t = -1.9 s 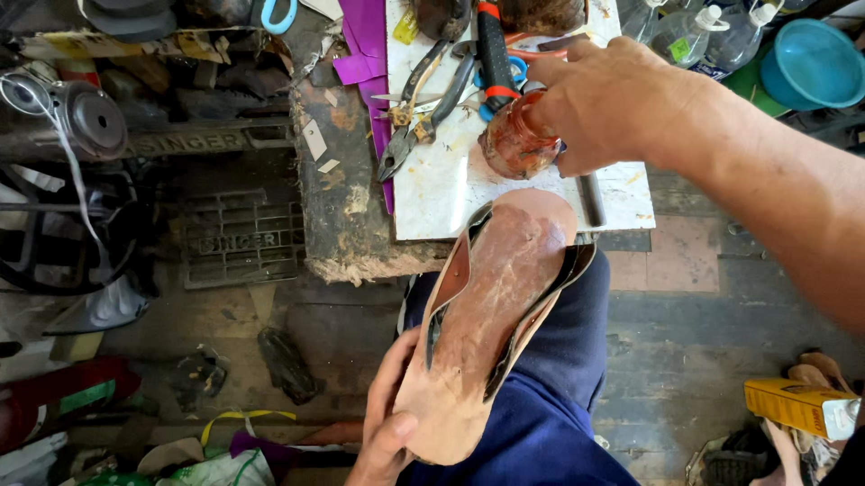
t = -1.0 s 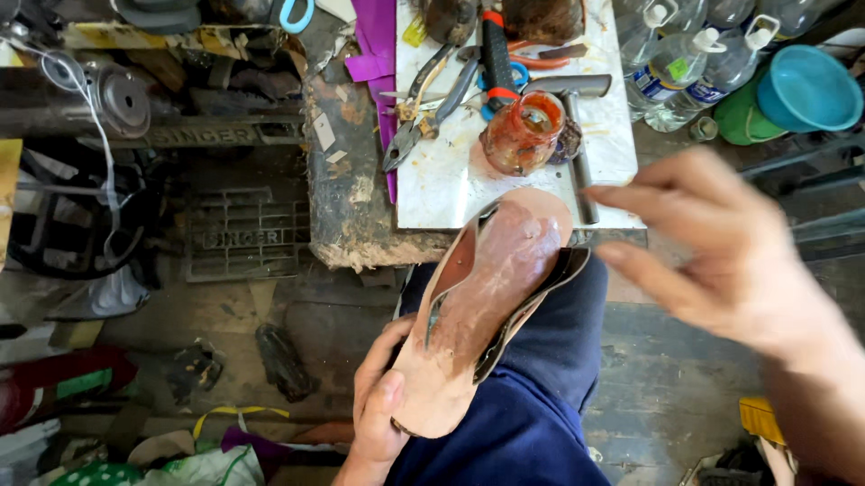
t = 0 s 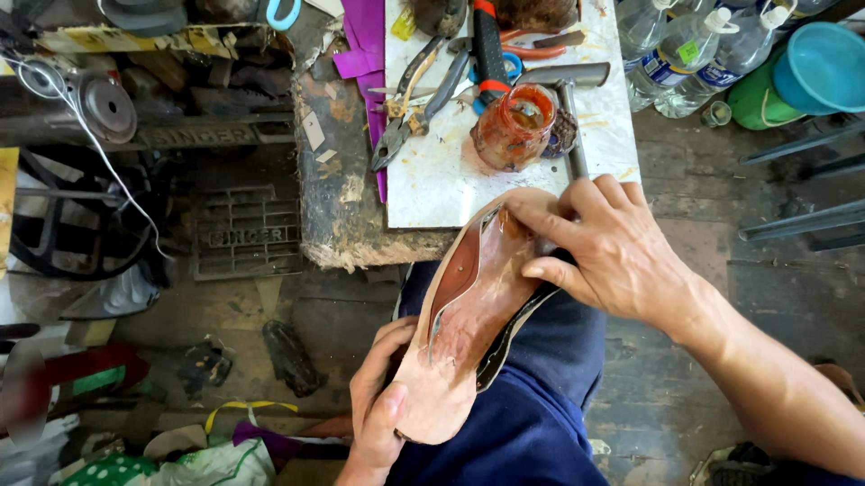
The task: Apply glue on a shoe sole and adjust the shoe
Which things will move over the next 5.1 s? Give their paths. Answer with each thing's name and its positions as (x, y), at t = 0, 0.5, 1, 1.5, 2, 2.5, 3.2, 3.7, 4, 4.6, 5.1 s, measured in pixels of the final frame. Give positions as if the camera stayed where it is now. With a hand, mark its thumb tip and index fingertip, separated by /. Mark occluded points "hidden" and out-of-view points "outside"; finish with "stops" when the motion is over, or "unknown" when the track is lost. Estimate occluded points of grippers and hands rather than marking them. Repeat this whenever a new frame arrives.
left hand: (396, 390)/(420, 332) (398, 388)/(419, 331) (402, 389)/(421, 330) (402, 391)/(421, 332) (404, 389)/(420, 333) (407, 390)/(423, 335) (407, 390)/(423, 333) (402, 385)/(421, 329) (396, 382)/(418, 327) (378, 366)/(417, 321) (385, 370)/(416, 321)
right hand: (528, 278)/(509, 204) (528, 303)/(493, 232) (529, 277)/(502, 214) (528, 291)/(507, 223) (513, 305)/(499, 233) (510, 299)/(502, 241) (513, 298)/(502, 239) (568, 234)/(547, 199) (574, 158)/(518, 114) (587, 267)/(557, 251) (545, 266)/(503, 248)

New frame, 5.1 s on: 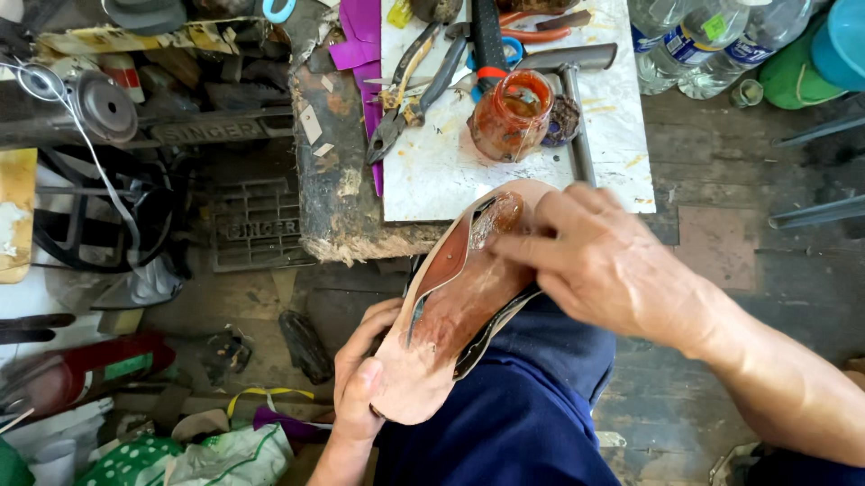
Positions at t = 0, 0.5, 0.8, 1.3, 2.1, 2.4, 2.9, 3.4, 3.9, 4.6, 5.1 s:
right hand: (535, 261)/(492, 243) (554, 213)/(528, 213) (527, 243)/(487, 225) (505, 266)/(483, 248) (534, 259)/(489, 243) (597, 138)/(545, 110) (559, 110)/(520, 88) (532, 306)/(511, 242) (516, 295)/(505, 220) (500, 323)/(496, 226) (502, 328)/(477, 253)

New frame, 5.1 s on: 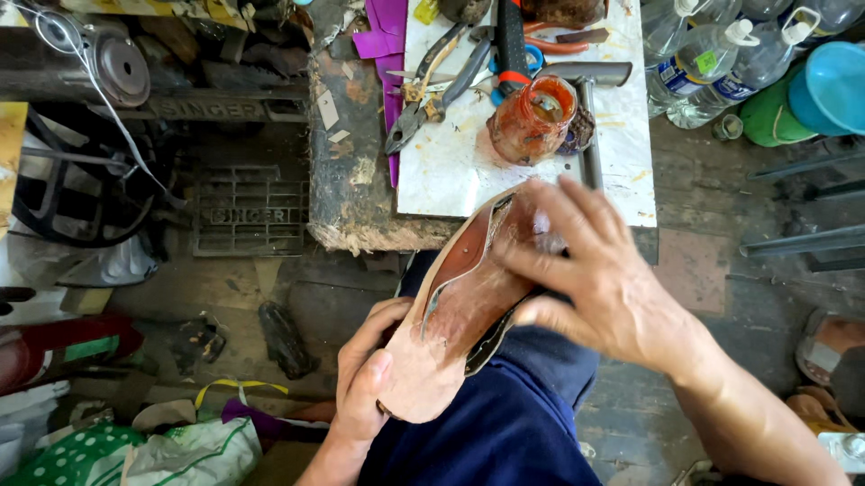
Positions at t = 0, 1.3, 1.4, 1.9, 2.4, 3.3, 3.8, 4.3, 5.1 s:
tan sandal with brown straps: (472, 298) (466, 296) (463, 295) (463, 297) (461, 292) (461, 294) (467, 293) (460, 290) (453, 295)
left hand: (381, 357)/(415, 311) (375, 346)/(414, 305) (373, 347)/(415, 304) (375, 347)/(414, 305) (370, 345)/(412, 305) (370, 340)/(410, 301) (368, 337)/(407, 303) (366, 331)/(405, 298) (371, 332)/(405, 296)
right hand: (518, 323)/(495, 249) (527, 351)/(510, 272) (515, 350)/(490, 259) (512, 300)/(497, 225) (495, 320)/(479, 245) (507, 350)/(476, 296) (555, 177)/(537, 114) (563, 170)/(563, 158) (497, 323)/(476, 247)

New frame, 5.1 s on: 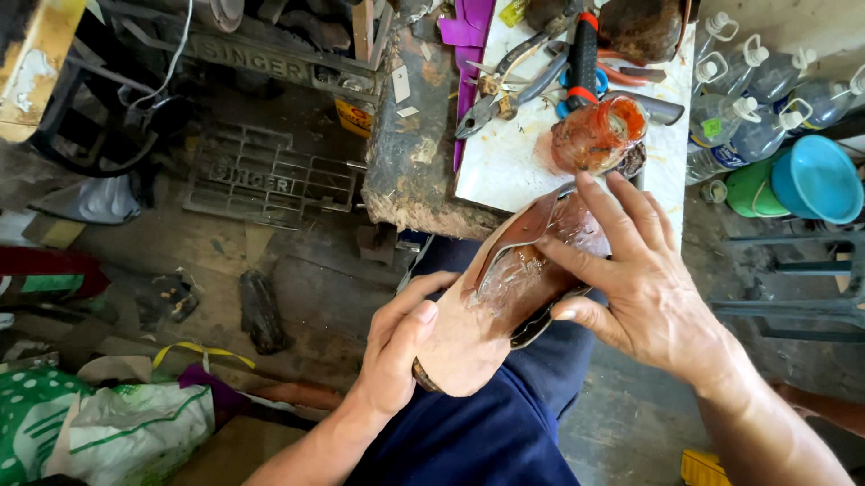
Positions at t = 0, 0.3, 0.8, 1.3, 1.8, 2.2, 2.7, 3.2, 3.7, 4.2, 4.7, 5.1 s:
tan sandal with brown straps: (511, 286) (512, 289) (516, 287) (517, 288) (522, 289) (523, 289) (525, 287) (523, 287) (524, 287) (526, 286) stops
left hand: (428, 307)/(458, 280) (436, 312)/(462, 282) (437, 311)/(462, 281) (444, 313)/(469, 282) (450, 316)/(472, 283) (450, 316)/(472, 283) (446, 313)/(471, 284) (447, 313)/(471, 282) (449, 314)/(474, 282) (447, 311)/(470, 282) stops
right hand: (560, 318)/(542, 245) (548, 333)/(529, 257) (550, 369)/(515, 295) (545, 351)/(520, 273) (538, 336)/(531, 264) (553, 363)/(527, 294) (550, 384)/(519, 307) (556, 337)/(549, 254) (538, 353)/(529, 269) (554, 383)/(524, 307) (599, 200)/(607, 141) (635, 189)/(642, 160)

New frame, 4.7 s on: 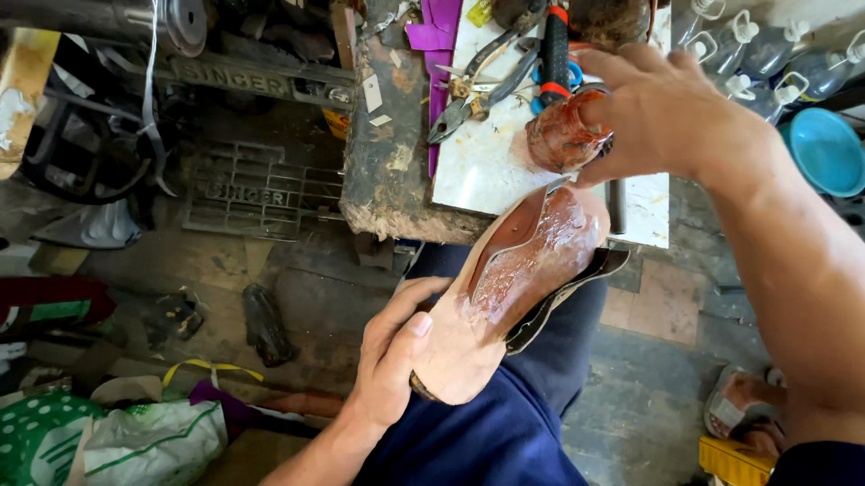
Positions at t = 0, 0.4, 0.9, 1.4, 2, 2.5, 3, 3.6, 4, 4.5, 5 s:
right hand: (578, 193)/(584, 133) (607, 181)/(613, 152) (508, 373)/(488, 280) (496, 392)/(474, 293) (489, 397)/(462, 297) (524, 389)/(484, 312) (510, 412)/(476, 335) (581, 183)/(577, 133) (615, 222)/(609, 208) (555, 369)/(513, 301) (504, 411)/(485, 321)

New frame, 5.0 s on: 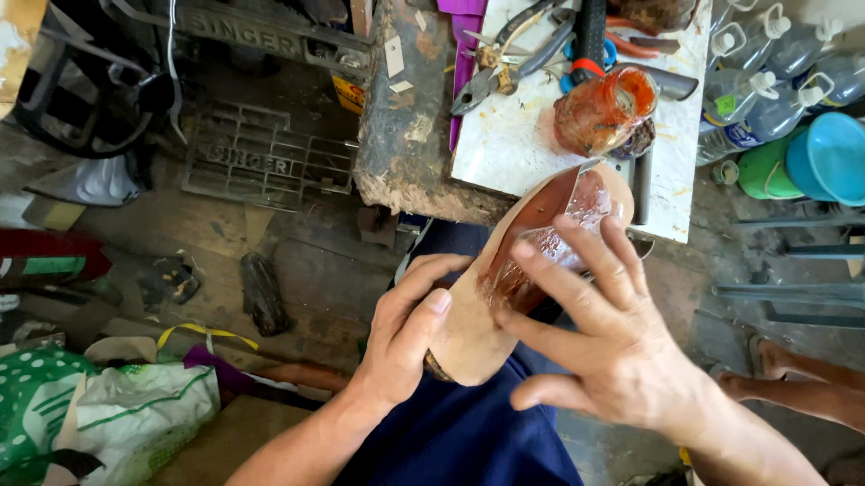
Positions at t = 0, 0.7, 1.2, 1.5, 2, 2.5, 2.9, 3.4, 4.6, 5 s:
tan sandal with brown straps: (524, 270) (524, 269) (524, 269) (523, 268) (526, 270) (527, 271) (527, 270) (530, 265) (492, 236) (490, 242)
left hand: (442, 295)/(468, 263) (442, 292)/(470, 262) (442, 296)/(469, 264) (442, 293)/(468, 262) (442, 295)/(470, 265) (446, 297)/(470, 265) (446, 297)/(474, 266) (443, 291)/(472, 263) (401, 292)/(415, 241) (411, 314)/(416, 255)
right hand: (519, 399)/(503, 305) (528, 386)/(493, 286) (508, 417)/(485, 301) (536, 365)/(507, 274) (507, 414)/(493, 297) (521, 396)/(502, 315) (502, 390)/(481, 281) (563, 330)/(560, 265) (730, 114)/(744, 77) (718, 296)/(726, 241)

